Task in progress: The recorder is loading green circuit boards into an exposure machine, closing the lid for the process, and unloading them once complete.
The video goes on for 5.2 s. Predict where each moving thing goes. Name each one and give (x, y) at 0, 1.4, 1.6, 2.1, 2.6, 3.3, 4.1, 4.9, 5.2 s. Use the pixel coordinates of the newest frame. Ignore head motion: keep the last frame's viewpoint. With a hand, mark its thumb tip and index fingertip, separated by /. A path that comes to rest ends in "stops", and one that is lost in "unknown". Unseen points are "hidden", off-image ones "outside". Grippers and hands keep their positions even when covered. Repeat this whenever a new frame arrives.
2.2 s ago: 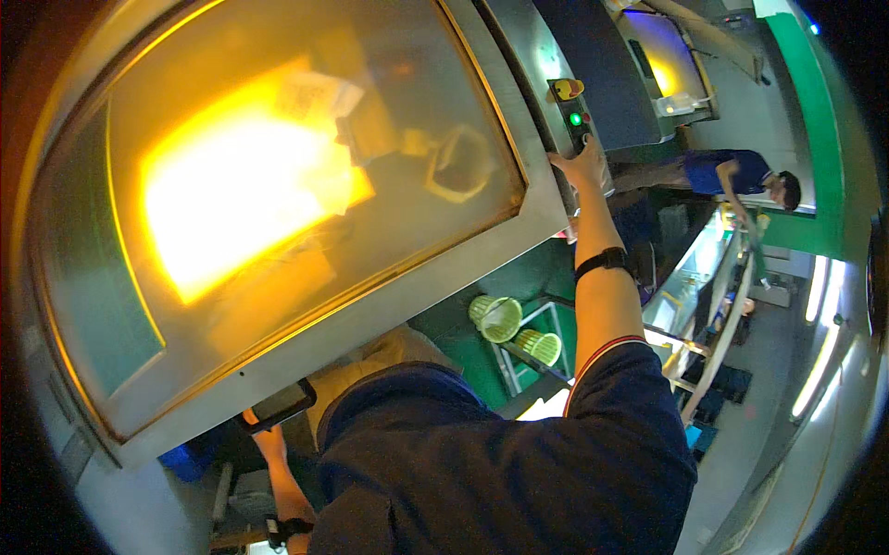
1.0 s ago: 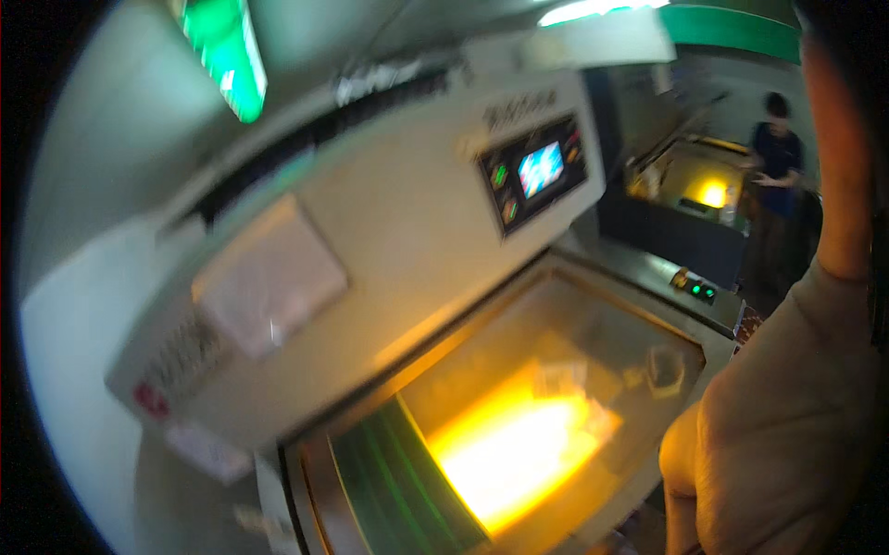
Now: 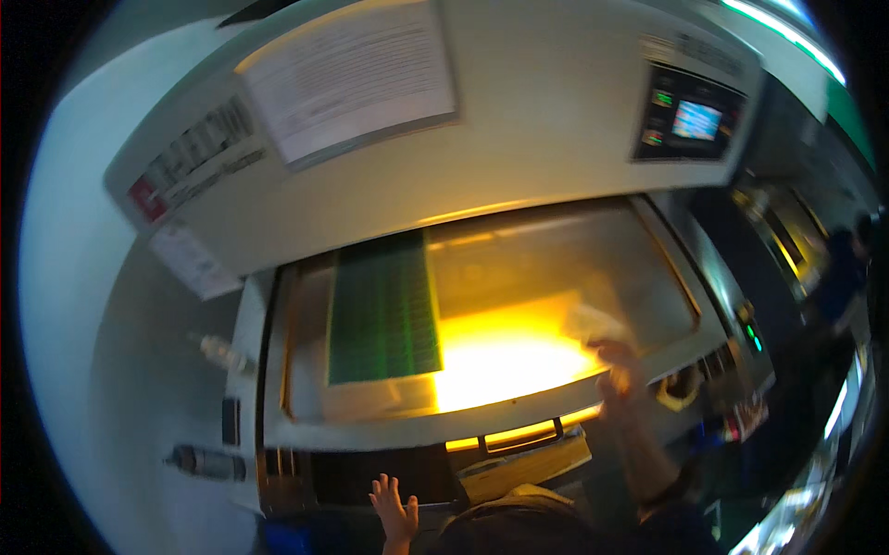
green circuit board: hidden (383, 371) (383, 371) (383, 371) (446, 435) (541, 551) hidden hidden hidden
metal-framed transparent lid with black handle: hidden (476, 359) (459, 395) (399, 424) (479, 391) (513, 349) stops
left hand: (415, 498)/(395, 481) (350, 531)/(354, 519) (370, 537)/(375, 517) (278, 529)/(278, 465) (192, 476)/(217, 426) (331, 454)/(378, 433) outside outside outside
right hand: (599, 378)/(600, 354) (513, 483)/(536, 479) (518, 515)/(547, 511) (413, 518)/(408, 499) (502, 415)/(525, 400) outside outside (485, 549)/(494, 547) (470, 519)/(482, 517)

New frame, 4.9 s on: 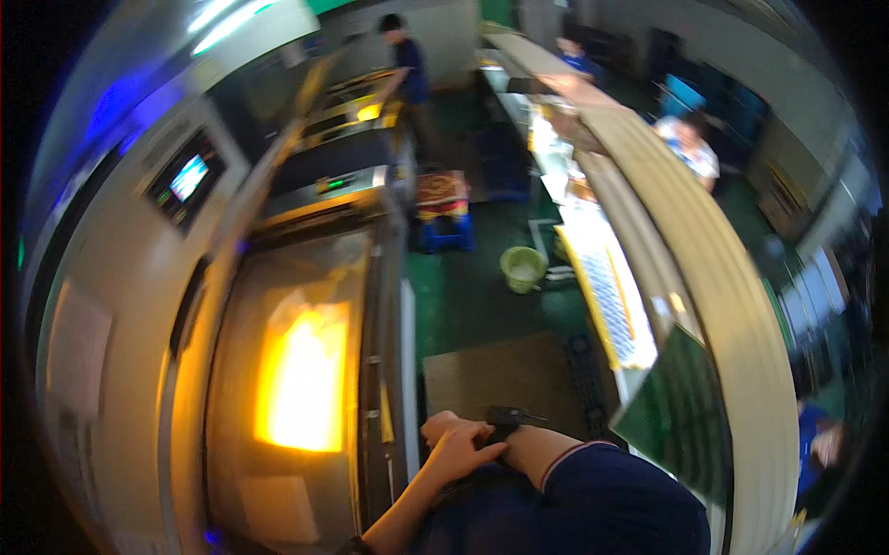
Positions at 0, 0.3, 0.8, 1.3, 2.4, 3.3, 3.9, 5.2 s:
left hand: (503, 444)/(486, 432) (433, 443)/(430, 438) (366, 401)/(360, 398) (363, 387)/(358, 389) (394, 496)/(397, 495) (488, 489)/(483, 484) (481, 484)/(478, 477) (446, 488)/(450, 483)
right hand: (433, 440)/(439, 432) (402, 449)/(406, 440) (368, 427)/(370, 417) (358, 417)/(358, 408) (438, 446)/(435, 441) (545, 479)/(549, 480) (513, 476)/(522, 476) (515, 460)/(517, 464)

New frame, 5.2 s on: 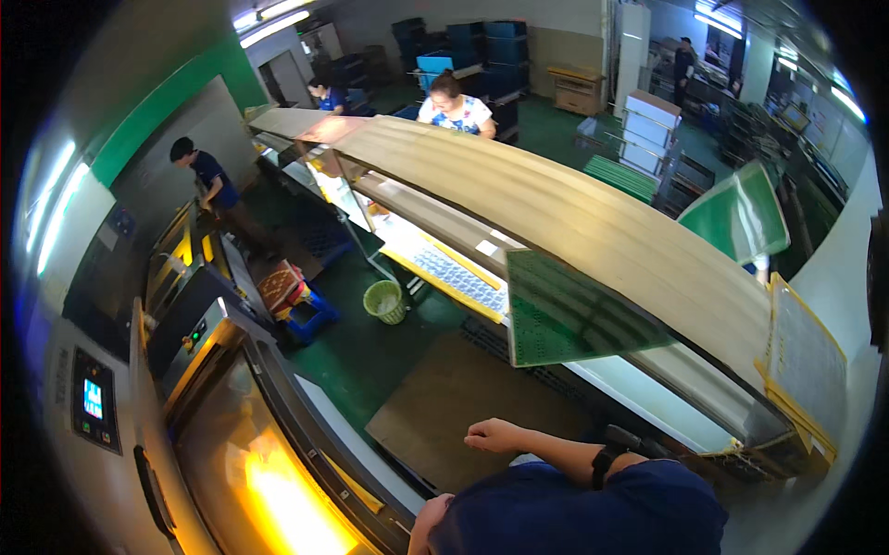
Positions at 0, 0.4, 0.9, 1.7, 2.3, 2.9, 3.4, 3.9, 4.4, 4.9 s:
green striped circuit board: (736, 218) (736, 218) (576, 245) (319, 489) outside outside stops
metal-framed transparent lid with black handle: (156, 472) (156, 472) (156, 472) (156, 472) (156, 472) (248, 547) (298, 526) (308, 517) (339, 508) (339, 508)
left hand: (453, 504)/(455, 498) (458, 496)/(457, 491) (453, 429)/(459, 426) (379, 535)/(374, 530) (386, 544)/outside (370, 521)/(357, 534) (352, 544)/(341, 553) (367, 545)/outside (353, 491)/(342, 504) (353, 492)/(341, 503)
right hand: (470, 442)/(478, 444) (535, 355)/(534, 330) (542, 323)/(533, 318) (405, 426)/(403, 427) (317, 516)/(294, 505) (241, 474)/(223, 472) (376, 443)/(366, 437) (379, 444)/(368, 438) (372, 435)/(365, 441) (361, 431)/(353, 433)

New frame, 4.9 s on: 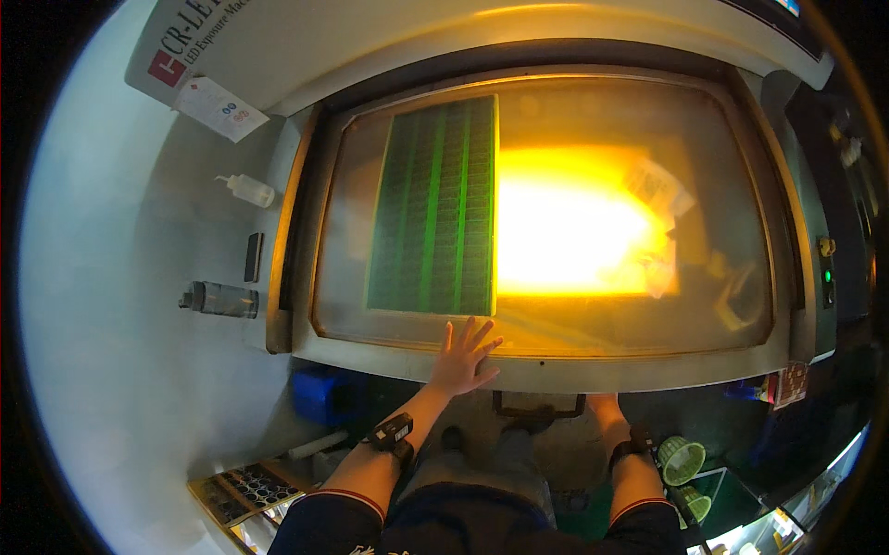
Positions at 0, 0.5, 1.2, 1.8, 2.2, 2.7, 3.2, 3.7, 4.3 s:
wide yellow squeegee: hidden (662, 480) (439, 348) (439, 118) (444, 351) (476, 116) (471, 258) (499, 320) (547, 311)
left hand: (500, 370)/(501, 339) (502, 363)/(503, 332) (391, 361)/(404, 328) (392, 137)/(403, 118) (383, 357)/(408, 332) (426, 137)/(443, 115) (406, 268)/(421, 248) (424, 357)/(447, 329) (475, 354)/(487, 317)
right hand: (584, 379)/(591, 365) (635, 507)/(640, 503) (498, 357)/(486, 336) (485, 118)/(462, 101) (514, 356)/(496, 332) (534, 117)/(511, 102) (537, 275)/(507, 250) (697, 287)/(709, 270) (796, 291)/(815, 288)

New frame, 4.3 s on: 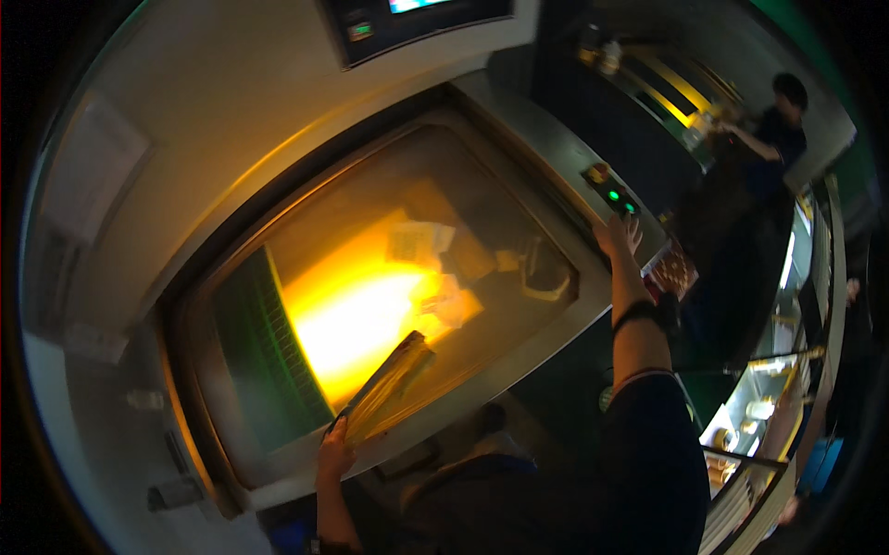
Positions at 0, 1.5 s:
wide yellow squeegee: (385, 388) (348, 422)
left hand: (352, 448)/(343, 418) (314, 446)/(318, 421)
right hand: (597, 230)/(618, 211) (386, 425)/(369, 397)

